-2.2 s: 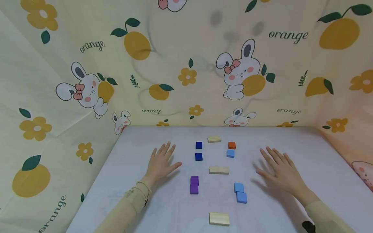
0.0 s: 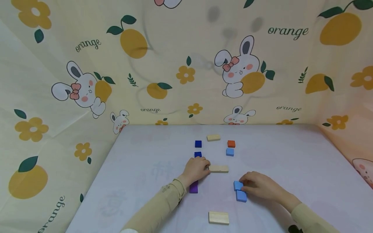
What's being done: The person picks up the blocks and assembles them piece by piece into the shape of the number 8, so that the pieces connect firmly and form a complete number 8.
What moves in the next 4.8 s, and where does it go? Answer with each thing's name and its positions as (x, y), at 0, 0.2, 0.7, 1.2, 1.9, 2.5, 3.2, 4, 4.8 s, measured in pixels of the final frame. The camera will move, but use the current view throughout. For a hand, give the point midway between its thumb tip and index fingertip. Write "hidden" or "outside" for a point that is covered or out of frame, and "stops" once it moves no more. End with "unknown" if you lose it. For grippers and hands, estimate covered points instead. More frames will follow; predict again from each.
light blue square block: (238, 186) (238, 185) (237, 180) (234, 176) stops
light blue square block: (230, 152) (230, 152) (230, 152) (230, 152) (230, 152) (230, 152) (230, 152) (230, 153) (230, 160)
right hand: (243, 186) (243, 185) (242, 180) (239, 176) (238, 175) (238, 173) (238, 153) (235, 153) (235, 160)

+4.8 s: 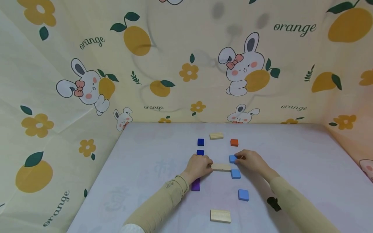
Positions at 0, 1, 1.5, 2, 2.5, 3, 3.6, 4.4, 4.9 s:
left hand: (216, 167) (216, 167) (216, 167) (216, 166) (210, 157) (203, 153) (201, 154) (204, 157) (206, 159)

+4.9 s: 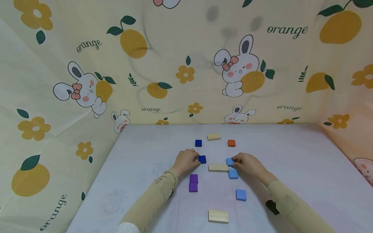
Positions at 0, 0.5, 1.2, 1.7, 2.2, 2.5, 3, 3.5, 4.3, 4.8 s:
purple square block: (194, 178) (194, 178) (194, 178) (194, 178) (194, 178) (194, 178) (194, 178) (194, 178) (197, 177) (201, 175)
left hand: (203, 160) (204, 161) (206, 161) (205, 161) (201, 166) (199, 171) (195, 177) (195, 178) (198, 176) (202, 174)

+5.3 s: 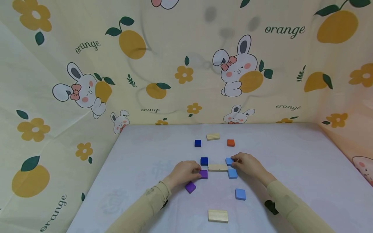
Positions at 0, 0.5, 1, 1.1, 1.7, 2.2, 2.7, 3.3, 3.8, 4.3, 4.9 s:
light blue square block: (240, 194) (240, 194) (240, 194) (240, 194) (240, 194) (240, 194) (240, 194) (239, 191) (237, 188) (234, 185) (232, 184)
right hand: (235, 161) (235, 161) (234, 161) (234, 161) (239, 164) (243, 181) (245, 193) (244, 192) (242, 187) (239, 186) (237, 186)

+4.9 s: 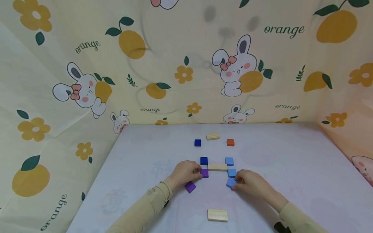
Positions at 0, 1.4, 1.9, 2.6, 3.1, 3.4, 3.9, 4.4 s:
purple square block: (190, 187) (190, 187) (190, 187) (190, 187) (191, 187) (194, 186) (202, 184) (206, 182)
left hand: (205, 173) (205, 173) (201, 175) (194, 185) (193, 185) (196, 185) (203, 184) (207, 185)

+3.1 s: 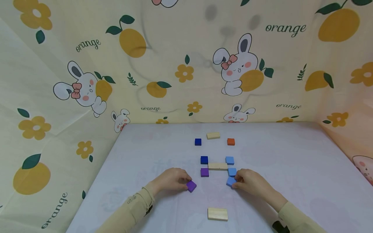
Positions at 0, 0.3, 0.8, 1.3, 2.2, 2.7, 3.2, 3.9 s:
purple square block: (191, 186) (195, 185) (202, 183) (206, 182) stops
left hand: (193, 184) (196, 184) (203, 184) (207, 184) stops

